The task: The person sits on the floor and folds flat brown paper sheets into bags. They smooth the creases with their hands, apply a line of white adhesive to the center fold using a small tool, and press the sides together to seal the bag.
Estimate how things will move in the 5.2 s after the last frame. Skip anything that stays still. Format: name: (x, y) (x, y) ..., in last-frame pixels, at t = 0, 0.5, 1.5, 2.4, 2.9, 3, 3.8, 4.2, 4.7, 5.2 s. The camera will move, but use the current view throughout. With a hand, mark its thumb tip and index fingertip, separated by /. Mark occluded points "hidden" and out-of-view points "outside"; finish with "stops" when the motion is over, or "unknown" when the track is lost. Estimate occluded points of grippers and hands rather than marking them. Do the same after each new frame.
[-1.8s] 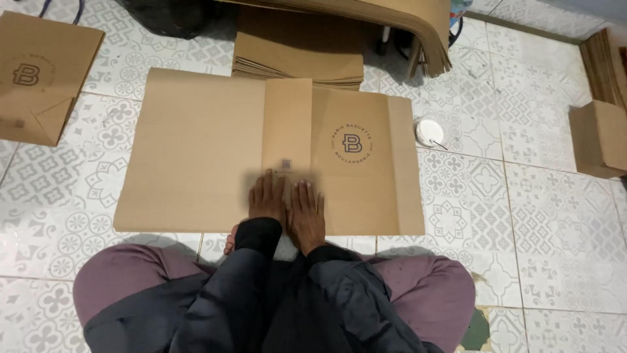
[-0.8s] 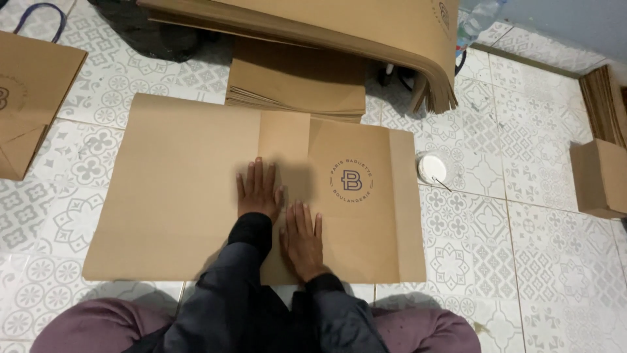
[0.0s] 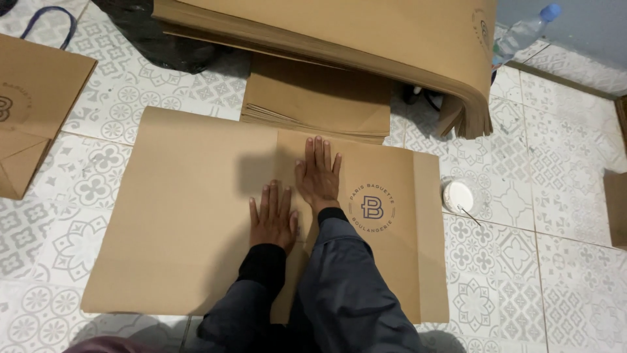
left hand: (296, 212)/(288, 190) (293, 179)/(286, 156) (296, 171)/(291, 147) (297, 232)/(287, 206) (298, 255)/(287, 227) (298, 254)/(286, 227) (293, 269)/(286, 242) (295, 268)/(287, 241) (299, 266)/(301, 241) (317, 251)/(318, 233)
right hand: (299, 162)/(310, 140) (299, 163)/(309, 141) (302, 154)/(316, 134) (303, 180)/(315, 159) (297, 185)/(313, 162) (299, 195)/(312, 173) (299, 242)/(311, 216) (299, 279)/(310, 251) stops

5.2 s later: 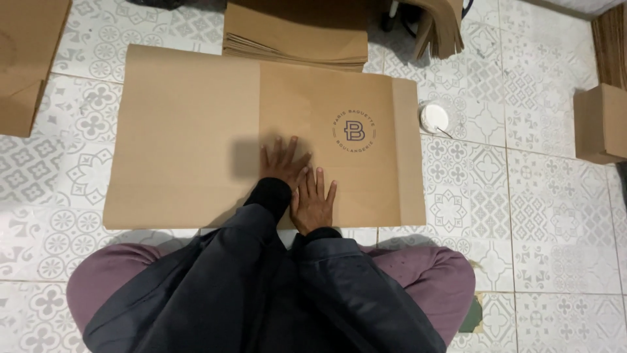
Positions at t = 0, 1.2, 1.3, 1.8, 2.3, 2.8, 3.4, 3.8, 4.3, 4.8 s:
folded brown paper bag with logo: (329, 147) (327, 149) (327, 148) (327, 142) (327, 144) (328, 151) (329, 154) (328, 166) (322, 170) (304, 108)
left hand: (308, 168)/(309, 154) (308, 182)/(310, 161) (307, 180)/(310, 160) (318, 134)/(312, 113) (320, 120)/(311, 95) (299, 203)/(293, 177) (276, 199)/(260, 188) (267, 223)/(251, 194) (248, 224)/(244, 187) (236, 175)/(225, 138)
right hand: (295, 190)/(301, 170) (286, 234)/(299, 205) (285, 235)/(298, 205) (291, 233)/(298, 200) (295, 237)/(300, 204) (289, 238)/(300, 203) (402, 201)/(406, 194) (404, 203)/(402, 200) (401, 228)/(400, 213) (384, 173)/(384, 159)

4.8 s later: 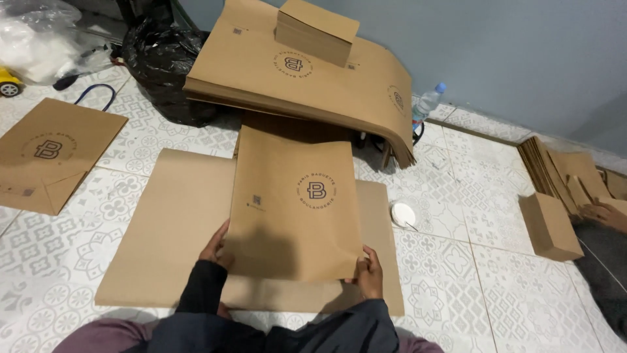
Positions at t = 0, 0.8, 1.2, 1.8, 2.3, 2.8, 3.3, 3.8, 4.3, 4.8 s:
folded brown paper bag with logo: (295, 201) (289, 136) (296, 135) stops
large brown paper sheet with logo: (211, 221) (211, 221) (211, 221) (211, 221) (211, 221) (261, 227) (262, 225) (264, 227) (275, 229) (258, 225)
left hand: (231, 255)/(227, 222) (221, 143)/(225, 150) (224, 125)/(222, 138) (243, 186)/(237, 189) (264, 280)/(254, 259) (275, 302)/(270, 274) (278, 301)/(273, 275) (279, 290)/(274, 273) (291, 258)/(285, 243) (248, 248)/(244, 236)
right hand: (361, 258)/(361, 246) (338, 173)/(348, 168) (336, 164)/(346, 157) (359, 206)/(367, 201) (386, 279)/(395, 281) (400, 288)/(399, 276) (397, 276)/(400, 285) (369, 264)/(368, 270) (293, 285)/(298, 280) (343, 245)/(342, 244)

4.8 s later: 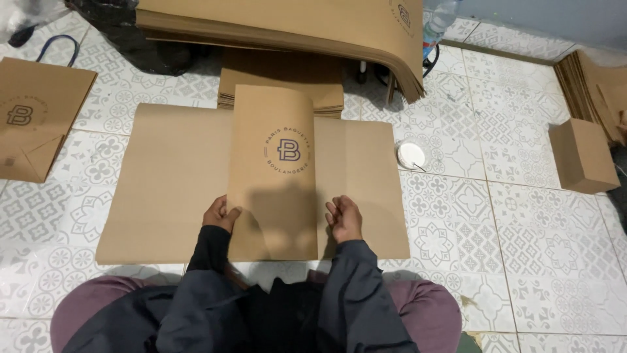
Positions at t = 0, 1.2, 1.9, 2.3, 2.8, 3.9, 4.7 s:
large brown paper sheet with logo: (257, 181) (245, 186) (245, 185) (248, 185) (251, 184) (278, 198) (284, 194)
left hand: (240, 208)/(234, 196) (218, 207)/(206, 190) (220, 210)/(209, 187) (226, 210)/(215, 189) (226, 211)/(217, 190) (291, 187)/(286, 157) (284, 166)/(276, 151)
right hand: (342, 198)/(342, 197) (282, 185)/(293, 165) (285, 186)/(299, 166) (290, 187)/(303, 169) (294, 190)/(303, 175) (318, 231)/(334, 204) (318, 151)/(326, 134)

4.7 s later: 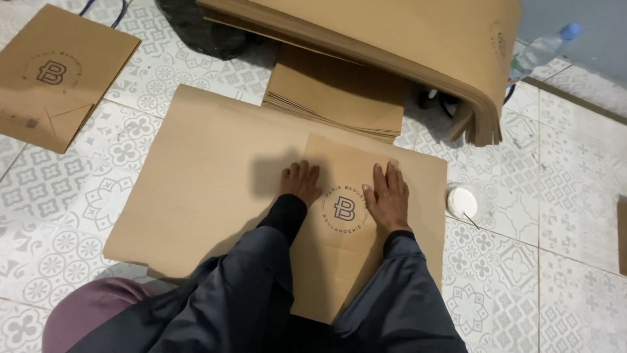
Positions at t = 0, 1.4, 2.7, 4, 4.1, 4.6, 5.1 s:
large brown paper sheet with logo: (309, 211) (311, 214) (316, 213) (310, 221) (308, 222) (301, 216) (297, 203)
left hand: (320, 188)/(314, 168) (323, 192)/(317, 159) (323, 189)/(317, 158) (321, 193)/(316, 159) (322, 198)/(314, 162) (293, 240)/(287, 209) (293, 226)/(287, 198)
right hand: (365, 186)/(377, 167) (370, 182)/(386, 168) (379, 178)/(387, 166) (368, 256)/(381, 243) (370, 259)/(382, 244) (369, 251)/(385, 236) (367, 232)/(383, 216)

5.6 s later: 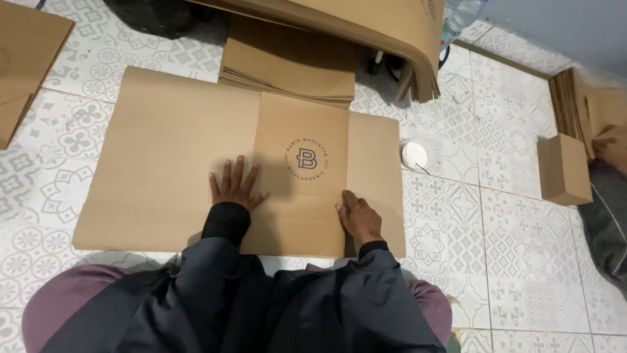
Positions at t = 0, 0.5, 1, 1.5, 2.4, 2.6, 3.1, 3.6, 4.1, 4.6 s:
large brown paper sheet with logo: (266, 169) (267, 171) (266, 170) (266, 171) (266, 173) (258, 173) (258, 173) (254, 170) (258, 164) (303, 178)
left hand: (267, 191)/(256, 167) (265, 191)/(256, 167) (265, 191)/(256, 167) (265, 192)/(256, 168) (268, 193)/(256, 167) (306, 230)/(305, 222) (271, 241)/(266, 250) (147, 189)/(123, 175) (138, 185)/(113, 178) (197, 191)/(186, 182)
right hand: (341, 207)/(347, 193) (339, 236)/(343, 226) (338, 269)/(343, 257) (341, 245)/(344, 245) (354, 217)/(350, 216) (332, 200)/(322, 200) (262, 208)/(264, 205) (237, 238)/(231, 227) (339, 221)/(355, 214) (383, 229)/(394, 220)

